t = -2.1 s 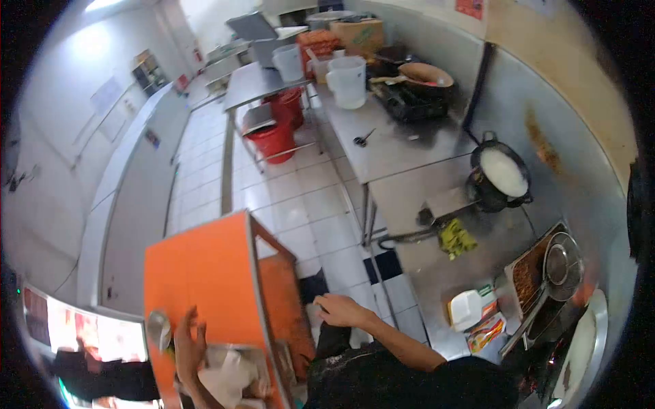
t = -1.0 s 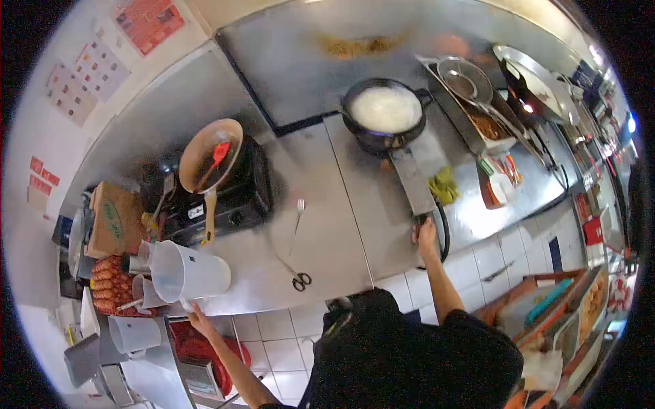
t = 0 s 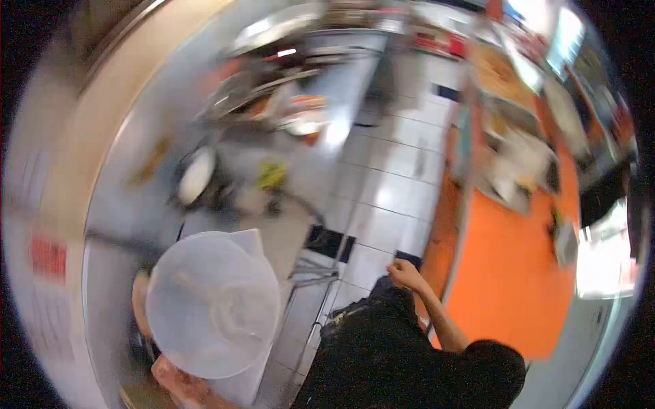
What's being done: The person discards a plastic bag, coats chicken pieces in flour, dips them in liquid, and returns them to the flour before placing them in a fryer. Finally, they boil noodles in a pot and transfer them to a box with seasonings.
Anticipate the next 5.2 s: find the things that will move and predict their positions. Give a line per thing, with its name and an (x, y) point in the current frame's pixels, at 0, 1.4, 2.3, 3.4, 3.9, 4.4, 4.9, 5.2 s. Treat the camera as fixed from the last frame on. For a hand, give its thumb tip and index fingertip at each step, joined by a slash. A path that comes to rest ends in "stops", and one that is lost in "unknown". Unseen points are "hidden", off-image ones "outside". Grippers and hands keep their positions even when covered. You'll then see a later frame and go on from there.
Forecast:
translucent plastic pitcher: (214, 304) (489, 82) (492, 84) (506, 110) (527, 236) (507, 260) hidden hidden
metal fork: (221, 295) (221, 295) (221, 295) (221, 295) (221, 295) (221, 295) (221, 295) (211, 279)
left hand: (162, 364)/(161, 352) (517, 79)/(501, 69) (525, 86)/(511, 73) (509, 92)/(493, 107) (523, 235)/(509, 239) (322, 214)/(323, 205) (227, 304)/(228, 308) (214, 278)/(214, 280)
right hand: (387, 263)/(390, 267) (519, 227)/(515, 232) (511, 235)/(507, 241) (490, 245)/(486, 250) (471, 264)/(471, 270) (419, 253)/(423, 252) (319, 111)/(323, 110) (304, 110)/(309, 110)

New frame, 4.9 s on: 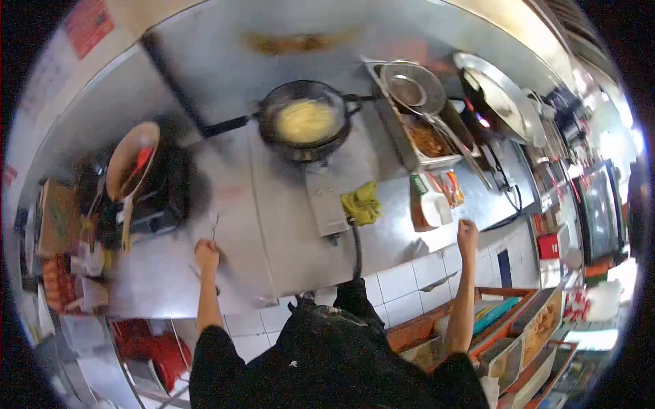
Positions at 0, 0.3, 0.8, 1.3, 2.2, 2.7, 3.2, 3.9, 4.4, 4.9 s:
metal fork: (215, 229) (226, 219) (282, 94) (293, 125) (304, 128) (331, 126) (291, 108) (323, 132) (312, 122) (332, 149)
paper takeaway box: (432, 202) (432, 202) (420, 212) (418, 239) (375, 177) (366, 146) stops
cooked yellow noodles: (304, 122) (304, 122) (304, 122) (308, 126) (318, 132) (349, 131) (347, 153) stops
left hand: (211, 240)/(208, 242) (228, 226)/(226, 225) (272, 89)/(272, 89) (285, 119)/(285, 118) (300, 125)/(296, 123) (325, 121)/(320, 118) (279, 103)/(279, 101) (310, 135)/(306, 134) (307, 123)/(303, 123) (322, 149)/(320, 148)
right hand: (460, 219)/(461, 220) (450, 192)/(451, 195) (433, 210)/(435, 209) (431, 242)/(428, 230) (395, 168)/(382, 167) (377, 136)/(369, 136) (381, 141)/(370, 138) stops

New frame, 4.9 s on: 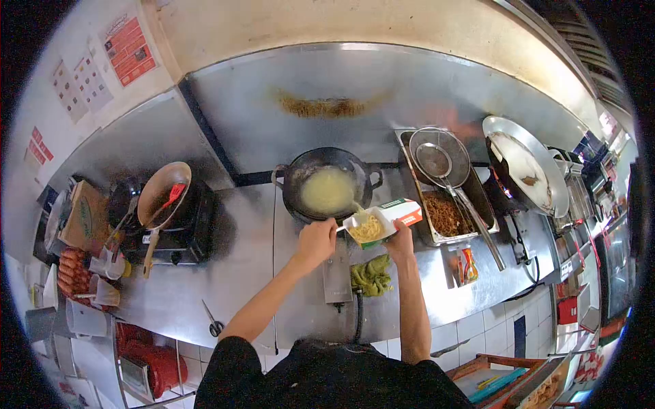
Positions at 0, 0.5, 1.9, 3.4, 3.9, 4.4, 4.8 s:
metal fork: (343, 227) (341, 206) (345, 224) (340, 227) (359, 206) (308, 206) (341, 229)
paper takeaway box: (382, 223) (381, 222) (382, 220) (411, 241) (413, 262) (424, 273) (419, 277)
cooked yellow noodles: (366, 229) (365, 227) (367, 227) (392, 245) (393, 265) (409, 272) (411, 277)
left hand: (333, 227)/(332, 226) (330, 207)/(329, 204) (336, 224)/(336, 222) (325, 234)/(325, 232) (349, 210)/(349, 210) (295, 210)/(295, 207) (334, 245)/(334, 239)
right hand: (396, 218)/(388, 214) (397, 219)/(390, 214) (397, 216)/(392, 212) (424, 244)/(417, 237) (410, 272)/(416, 262) (438, 283)/(434, 276) (434, 285)/(430, 273)

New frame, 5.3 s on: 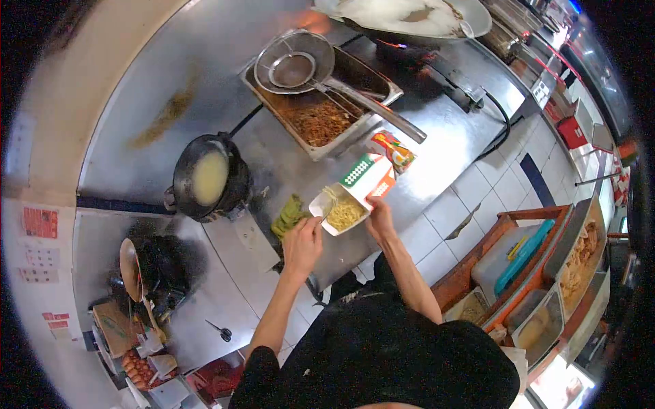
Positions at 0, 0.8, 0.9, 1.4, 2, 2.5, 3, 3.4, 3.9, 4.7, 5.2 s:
metal fork: (326, 213) (338, 221) (339, 219) (317, 216) (311, 208) stops
instant noodle packet: (392, 151) (387, 145) (384, 144) (429, 164) (404, 211) (399, 207) (394, 208) (393, 199) (414, 164) stops
silver seasoning sachet: hidden hidden hidden hidden hidden hidden hidden (370, 197) (340, 220) (300, 254) (296, 243)
clear sauce sachet strip: hidden hidden hidden hidden hidden hidden hidden hidden (350, 224) (314, 253) (321, 245)
left hand: (316, 226)/(316, 219) (338, 225)/(338, 222) (337, 226)/(337, 222) (320, 222)/(317, 220) (397, 210)/(399, 207) (398, 212)/(400, 202) (398, 213)/(389, 207) (380, 200)/(376, 197) (328, 219)/(330, 226) (287, 251)/(293, 253) (302, 234)/(295, 247)
right hand: (368, 194)/(361, 188) (401, 156)/(408, 149) (396, 147)/(405, 138) (445, 162)/(443, 158) (412, 200)/(406, 196) (409, 195)/(405, 189) (407, 201)/(408, 192) (413, 187)/(406, 186) (469, 121)/(470, 118) (480, 101)/(476, 110) (487, 107)/(477, 112)

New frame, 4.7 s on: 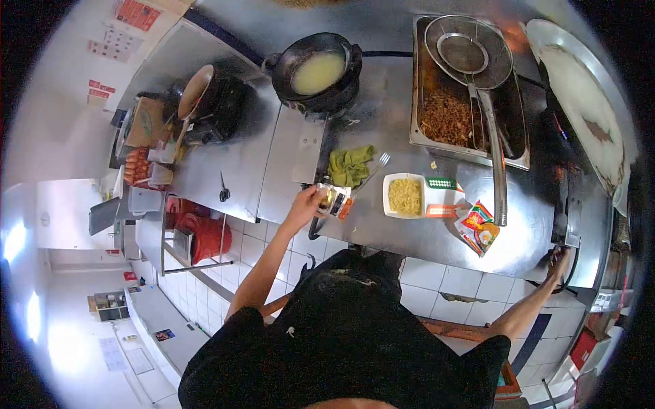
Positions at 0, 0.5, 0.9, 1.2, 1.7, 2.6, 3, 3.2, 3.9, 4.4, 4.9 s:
silver seasoning sachet: (329, 198) (334, 188) (341, 219) (297, 208) (288, 214) (287, 228) (331, 258) (368, 260) (352, 234) (353, 220) (364, 216)
black-handled scissors: (223, 189) (223, 189) (223, 189) (223, 189) (221, 188) (273, 222) (331, 230) (348, 235) (334, 215) (341, 209) (352, 208)
left hand: (322, 187)/(325, 192) (345, 186)/(331, 190) (343, 211)/(345, 185) (296, 197)/(294, 200) (211, 191)/(208, 188) (258, 223)/(257, 205) (328, 254)/(332, 239) (344, 257)/(350, 234) (304, 225)/(325, 214) (308, 213)/(324, 205) (333, 214)/(351, 203)
right hand: (569, 246)/(560, 247) (567, 258)/(558, 250) (353, 206)/(356, 201) (308, 200)/(311, 203) (284, 210)/(288, 203) (296, 242)/(293, 230) (338, 261)/(344, 255) (383, 255)/(380, 249) (354, 233)/(357, 227) (355, 218)/(358, 218) (369, 216)/(373, 216)

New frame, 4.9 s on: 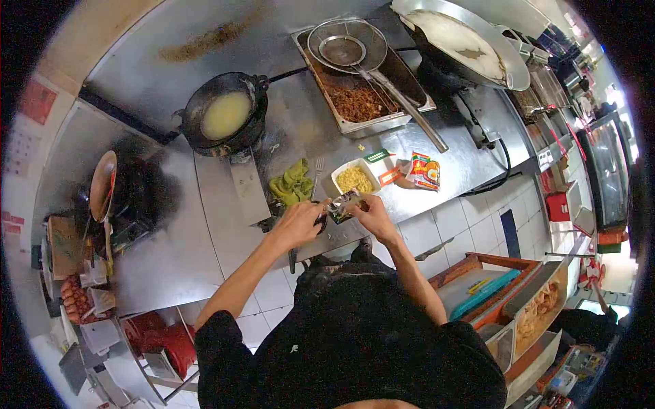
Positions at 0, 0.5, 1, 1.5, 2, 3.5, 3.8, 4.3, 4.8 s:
instant noodle packet: (424, 171) (424, 171) (424, 171) (424, 171) (424, 171) (424, 171) (427, 170) (421, 174) (421, 186)
silver seasoning sachet: (344, 207) (343, 203) (326, 195) (347, 173) (364, 176) (364, 170) (356, 168) (366, 173) hidden
black-handled scissors: (324, 212) (328, 210) (316, 203) (312, 194) stops
left hand: (318, 220)/(329, 200) (330, 216)/(334, 204) (321, 209)/(320, 197) (313, 193)/(310, 181) (357, 175)/(356, 171) (361, 173)/(357, 169) (355, 171)/(351, 170) (369, 169)/(368, 164) (436, 175)/(436, 174)
right hand: (349, 203)/(350, 203) (347, 199)/(350, 199) (330, 190)/(334, 187) (356, 170)/(356, 169) (369, 174)/(366, 164) (367, 174)/(372, 172) (416, 159)/(428, 159) (438, 170)/(439, 175) (430, 179)/(429, 183)

